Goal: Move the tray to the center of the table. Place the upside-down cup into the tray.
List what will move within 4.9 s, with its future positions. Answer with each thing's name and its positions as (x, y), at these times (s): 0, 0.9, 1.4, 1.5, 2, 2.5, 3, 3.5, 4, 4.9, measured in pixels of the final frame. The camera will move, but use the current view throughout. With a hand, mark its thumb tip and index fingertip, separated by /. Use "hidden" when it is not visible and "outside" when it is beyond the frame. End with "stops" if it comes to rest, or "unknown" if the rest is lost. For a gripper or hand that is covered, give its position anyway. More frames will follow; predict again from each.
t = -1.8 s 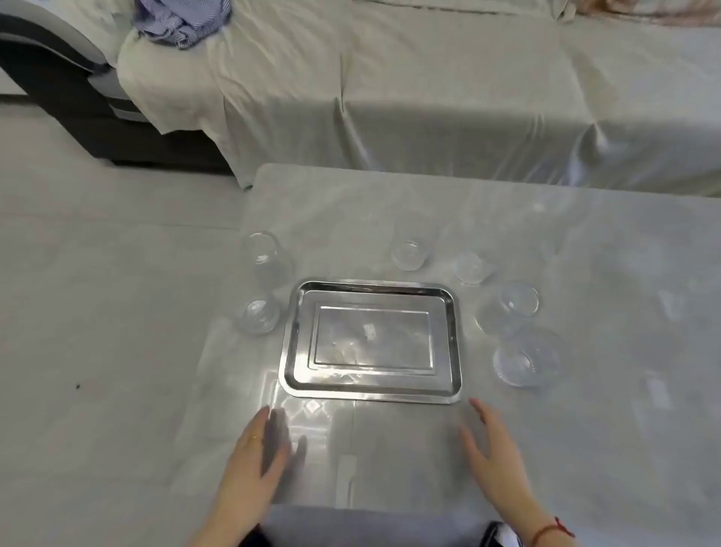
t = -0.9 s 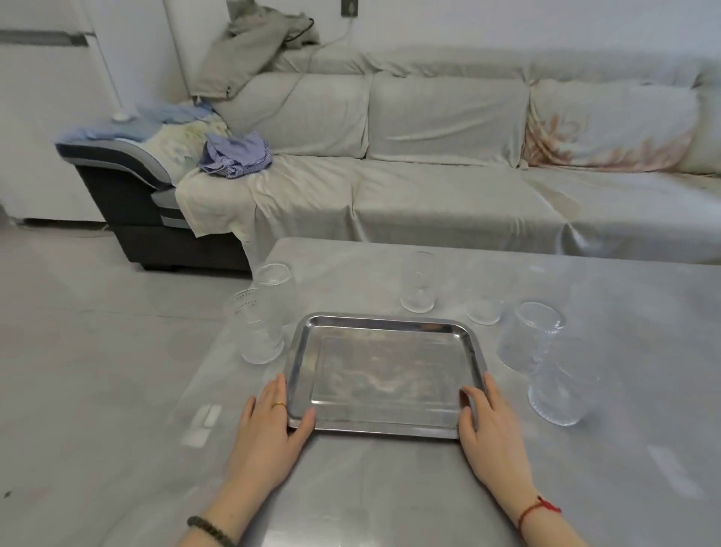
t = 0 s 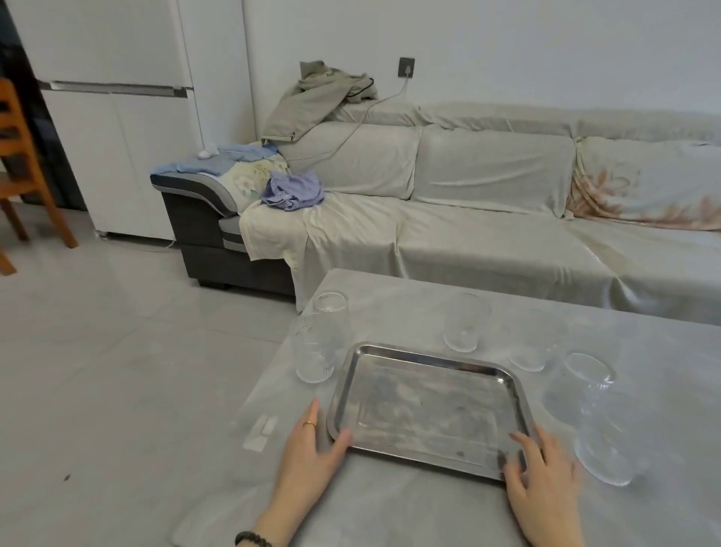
ribbed clear glass: (313, 350) (314, 339) (402, 337) (406, 341) (382, 351) stops
ribbed clear glass: (331, 316) (331, 316) (331, 316) (331, 316) (331, 316) (331, 316) (331, 314) (326, 310) (384, 332) (432, 364)
left hand: (349, 427)/(313, 392) (336, 342)/(302, 321) (378, 329)/(372, 344) (378, 347)/(363, 336) (376, 360)/(364, 332) (365, 380)/(340, 354) (334, 323)/(317, 298) (331, 329)/(320, 299) (405, 360)/(388, 316) (431, 393)/(408, 358)
right hand: (511, 468)/(511, 445) (303, 371)/(323, 325) (382, 346)/(409, 314) (382, 352)/(407, 315) (365, 353)/(395, 317) (367, 378)/(391, 341) (327, 310)/(340, 273) (308, 313)/(335, 280) (359, 356)/(381, 306) (409, 378)/(440, 338)

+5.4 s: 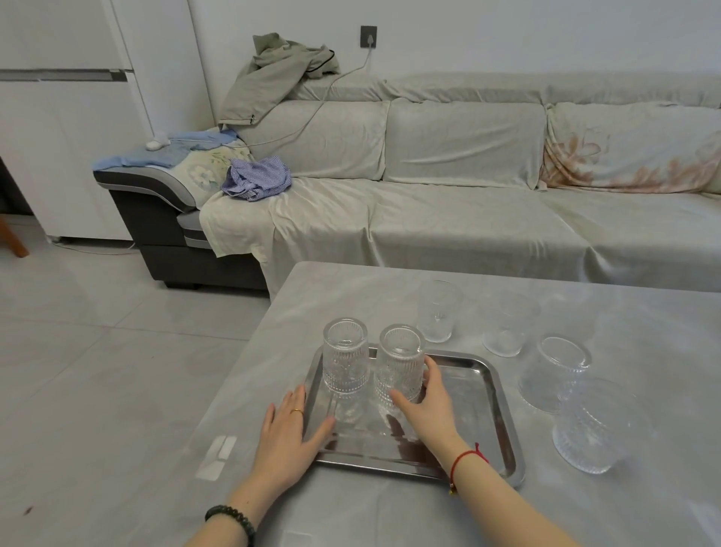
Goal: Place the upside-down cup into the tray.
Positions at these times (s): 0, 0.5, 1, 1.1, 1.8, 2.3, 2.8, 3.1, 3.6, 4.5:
ribbed clear glass: (438, 311) (438, 311) (440, 308) (440, 307) (481, 320) (456, 368) stops
ribbed clear glass: (510, 325) (510, 325) (510, 325) (510, 325) (510, 325) (510, 325) (510, 325) (506, 326) (519, 284) (330, 393)
left hand: (331, 413)/(298, 378) (343, 465)/(300, 379) (341, 462)/(301, 378) (341, 461)/(301, 378) (341, 459)/(306, 381) (340, 460)/(306, 378) (340, 459)/(306, 379) (341, 458)/(308, 380) (340, 459)/(306, 380) (354, 423)/(311, 368)
right hand: (389, 393)/(417, 354) (415, 339)/(445, 318) (414, 320)/(454, 301) (416, 319)/(452, 302) (461, 335)/(481, 291) (437, 373)/(451, 323) (498, 319)/(517, 291) (503, 330)/(513, 328) (506, 290)/(521, 296) (351, 383)/(347, 401)

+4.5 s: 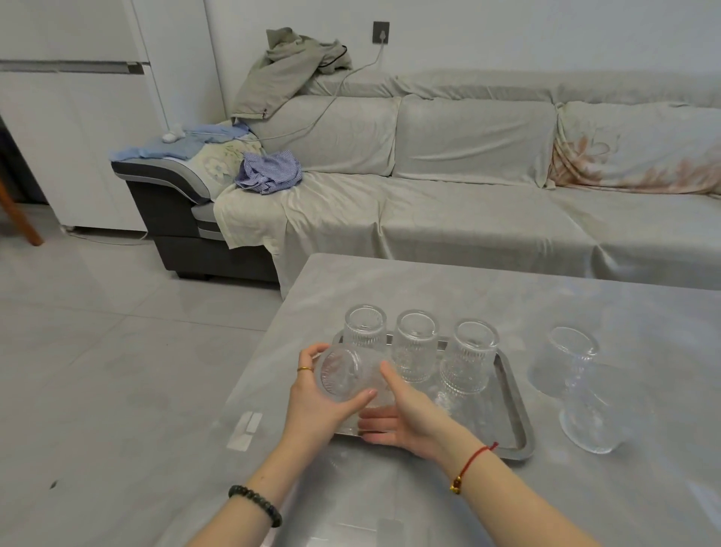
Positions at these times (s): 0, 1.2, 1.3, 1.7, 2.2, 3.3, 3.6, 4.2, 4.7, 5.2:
ribbed clear glass: (603, 411) (603, 411) (603, 411) (603, 411) (583, 383) (418, 392) stops
ribbed clear glass: (563, 361) (563, 361) (563, 361) (563, 361) (563, 361) (563, 361) (563, 361) (587, 358) (485, 397) (477, 399)
left hand: (377, 399)/(336, 349) (368, 409)/(350, 356) (361, 421)/(337, 369) (355, 433)/(320, 376) (356, 432)/(319, 377) (356, 435)/(319, 377) (356, 434)/(320, 378) (356, 435)/(320, 378) (355, 432)/(318, 378) (349, 425)/(312, 373)
right hand: (372, 364)/(366, 382) (373, 403)/(392, 348) (422, 390)/(438, 345) (577, 405)/(660, 380) (546, 416)/(585, 369) (443, 365)/(463, 327) (557, 359)/(607, 337) (555, 352)/(594, 344) (461, 404)/(494, 369) (467, 412)/(511, 365)

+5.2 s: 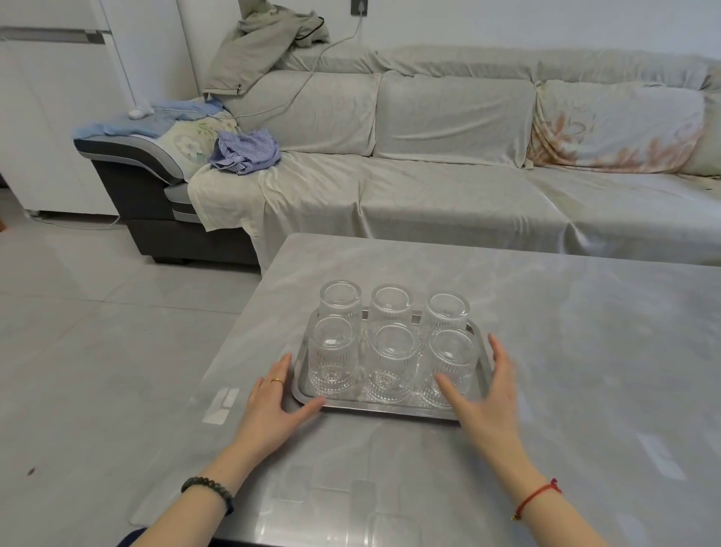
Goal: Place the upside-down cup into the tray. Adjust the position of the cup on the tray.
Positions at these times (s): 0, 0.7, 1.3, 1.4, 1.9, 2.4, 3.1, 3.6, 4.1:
left hand: (325, 396)/(288, 348) (345, 362)/(316, 325) (322, 273)/(319, 274) (326, 274)/(328, 281) (327, 281)/(332, 292) (317, 285)/(327, 293) (331, 375)/(324, 336) (335, 375)/(328, 344) (316, 411)/(296, 361)
right hand: (437, 378)/(479, 332) (368, 397)/(404, 355) (477, 313)/(477, 305) (465, 309)/(447, 314) (458, 304)/(436, 313) (389, 277)/(390, 283) (454, 409)/(482, 340) (429, 389)/(461, 340) (469, 415)/(500, 376)

